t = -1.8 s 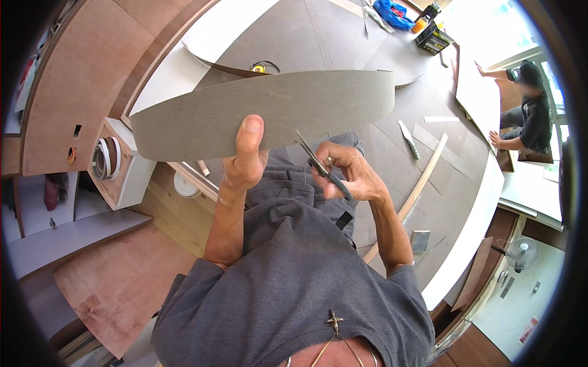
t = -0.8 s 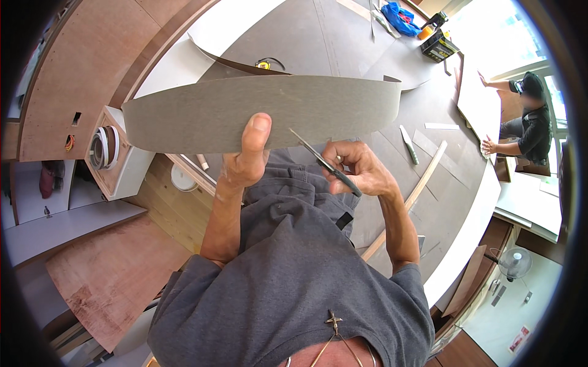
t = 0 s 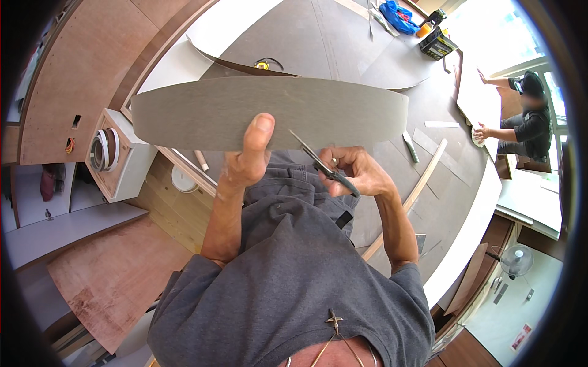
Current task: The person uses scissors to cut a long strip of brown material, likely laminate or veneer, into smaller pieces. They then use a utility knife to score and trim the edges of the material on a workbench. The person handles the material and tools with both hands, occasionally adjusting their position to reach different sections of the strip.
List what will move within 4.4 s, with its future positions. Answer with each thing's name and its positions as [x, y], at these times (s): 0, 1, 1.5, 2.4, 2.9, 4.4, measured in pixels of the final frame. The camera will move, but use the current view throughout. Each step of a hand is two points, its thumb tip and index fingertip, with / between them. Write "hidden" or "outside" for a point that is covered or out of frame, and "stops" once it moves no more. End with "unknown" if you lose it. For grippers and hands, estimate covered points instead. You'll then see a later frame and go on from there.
long grey-brown laminate strip: [274, 110] [286, 99] [275, 106] [277, 106] [275, 111] [275, 114]
black-handled scissors: [323, 165] [381, 134] [358, 129] [328, 167] stops
left hand: [264, 127]/[268, 102] [275, 122]/[283, 86] [260, 117]/[265, 86] [240, 118]/[264, 89] [263, 126]/[261, 99] [267, 132]/[267, 109]
right hand: [329, 196]/[328, 177] [325, 138]/[363, 112] [319, 146]/[343, 125] [331, 201]/[329, 179] [333, 203]/[331, 183] [331, 197]/[341, 183]

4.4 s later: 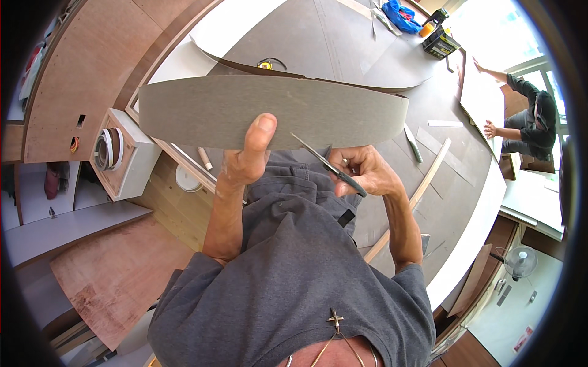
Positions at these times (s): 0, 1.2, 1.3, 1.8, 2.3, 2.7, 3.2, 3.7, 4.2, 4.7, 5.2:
long grey-brown laminate strip: [276, 110] [293, 99] [297, 97] [301, 110] [323, 106] [304, 95] [300, 112] [298, 113] [300, 119] stops
black-handled scissors: [327, 164] [324, 153] [326, 152] [332, 157] [345, 154] [346, 157] [348, 166] [347, 169] [339, 181] [348, 178] [346, 175]
left hand: [267, 127]/[267, 105] [284, 124]/[305, 99] [292, 126]/[316, 103] [317, 127]/[325, 80] [342, 140]/[344, 140] [296, 123]/[321, 90] [277, 130]/[287, 107] [288, 130]/[296, 113] [284, 137]/[293, 121] [295, 132]/[302, 115] [296, 134]/[304, 124]
right hand: [331, 193]/[342, 180] [314, 188]/[311, 159] [316, 187]/[310, 157] [327, 180]/[315, 150] [334, 176]/[330, 140] [353, 191]/[331, 165] [361, 199]/[348, 177] [363, 198]/[345, 180] [350, 210]/[335, 184] [356, 206]/[348, 190] [351, 204]/[344, 187]

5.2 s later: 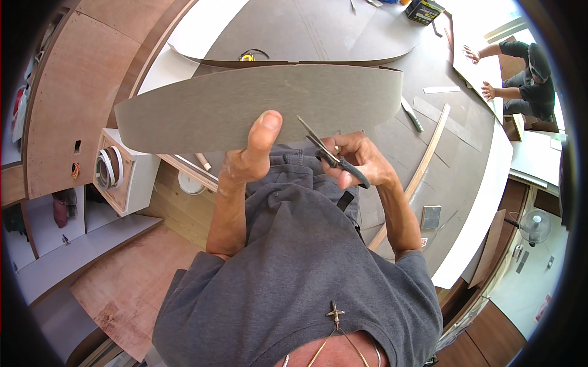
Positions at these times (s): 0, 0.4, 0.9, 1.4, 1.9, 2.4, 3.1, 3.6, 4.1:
long grey-brown laminate strip: [274, 103] [275, 102] [279, 97] [313, 75] [328, 8] outside [315, 10] hidden hidden
black-handled scissors: [331, 156] [328, 155] [334, 166] [397, 131] [374, 26] outside [390, 19] [447, 216] [442, 246]
left hand: [272, 122]/[275, 110] [268, 120]/[270, 108] [260, 107]/[275, 89] [270, 98]/[289, 64] [279, 73]/[285, 45] [333, 92]/[344, 78] [287, 12]/[307, 5] unknown
right hand: [338, 186]/[333, 169] [336, 186]/[331, 164] [345, 203]/[331, 168] [367, 146]/[372, 109] [339, 20]/[357, 13] outside [352, 9]/[380, 14] [435, 208]/[436, 196] [427, 239]/[434, 228]

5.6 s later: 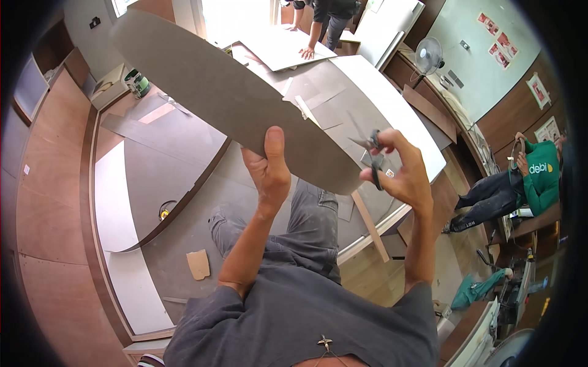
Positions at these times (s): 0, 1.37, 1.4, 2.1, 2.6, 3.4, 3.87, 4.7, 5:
long grey-brown laminate strip: [239, 103] [283, 165] [285, 164] [276, 155] [274, 157] [287, 152] [281, 148] [275, 151] [276, 153]
black-handled scissors: [372, 151] [341, 173] [341, 172] [344, 178] [340, 175] [347, 170] [342, 165] [336, 166] [335, 166]
left hand: [274, 132]/[263, 111] [304, 184]/[299, 161] [307, 185]/[303, 164] [312, 193]/[306, 169] [307, 188]/[300, 163] [316, 180]/[311, 154] [311, 176]/[306, 151] [310, 182]/[307, 157] [310, 181]/[305, 156]
right hand: [361, 177]/[375, 144] [355, 203]/[357, 167] [357, 203]/[360, 167] [356, 217]/[366, 171] [348, 211]/[365, 173] [353, 203]/[377, 174] [347, 199]/[372, 173] [343, 200]/[366, 169] [343, 195]/[368, 170]

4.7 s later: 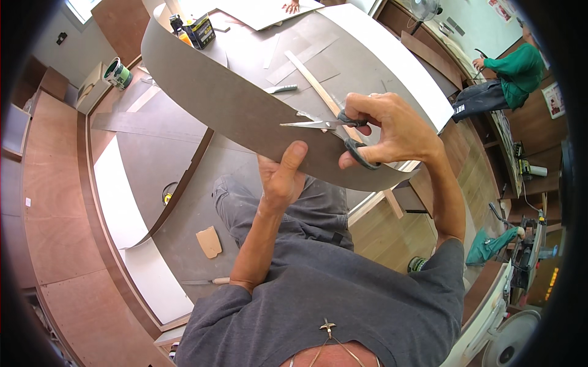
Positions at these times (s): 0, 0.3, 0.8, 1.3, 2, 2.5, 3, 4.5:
long grey-brown laminate strip: [253, 117] [254, 120] [256, 120] [259, 122] [259, 118] [264, 119] [266, 127] [274, 127]
black-handled scissors: [331, 125] [329, 125] [330, 125] [333, 127] [340, 128] [343, 130] stops
left hand: [300, 149]/[293, 119] [300, 148]/[291, 117] [302, 149]/[296, 122] [306, 151]/[301, 125] [299, 148]/[289, 118] [304, 151]/[295, 120] [306, 153]/[296, 125] [315, 154]/[307, 125]
right hand: [345, 166]/[369, 126] [344, 160]/[371, 127] [345, 162]/[371, 128] [346, 163]/[373, 130] [354, 164]/[368, 126] [361, 166]/[370, 121] [358, 165]/[377, 129] [354, 167]/[380, 133]

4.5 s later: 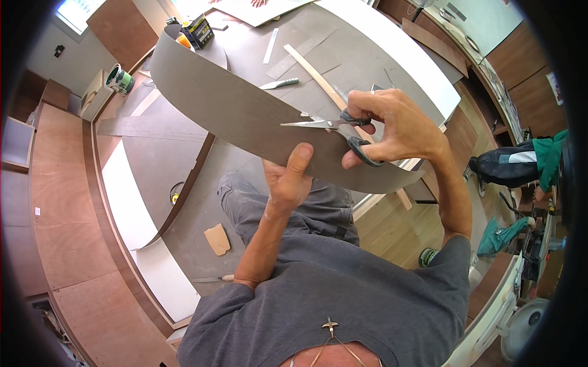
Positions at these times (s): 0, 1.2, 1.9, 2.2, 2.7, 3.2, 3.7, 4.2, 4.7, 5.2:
long grey-brown laminate strip: [262, 124] [256, 125] [255, 125] [256, 124] [246, 125] [249, 125] [251, 123] [244, 122] [244, 125] [240, 127]
black-handled scissors: [334, 125] [327, 123] [324, 123] [323, 121] [353, 111] [322, 122] [316, 120] [327, 124] [327, 128] [370, 93]
left hand: [306, 149]/[296, 119] [301, 149]/[295, 120] [303, 150]/[295, 122] [302, 149]/[296, 121] [291, 147]/[284, 121] [299, 149]/[290, 122] [299, 150]/[294, 124] [287, 146]/[274, 119] [290, 151]/[273, 124] [272, 144]/[263, 119]
right hand: [348, 160]/[375, 123] [343, 153]/[366, 121] [339, 161]/[364, 122] [336, 159]/[363, 122] [360, 158]/[367, 114] [337, 165]/[347, 119] [332, 163]/[346, 117] [343, 164]/[349, 112] [347, 166]/[351, 111] [359, 131]/[365, 93]

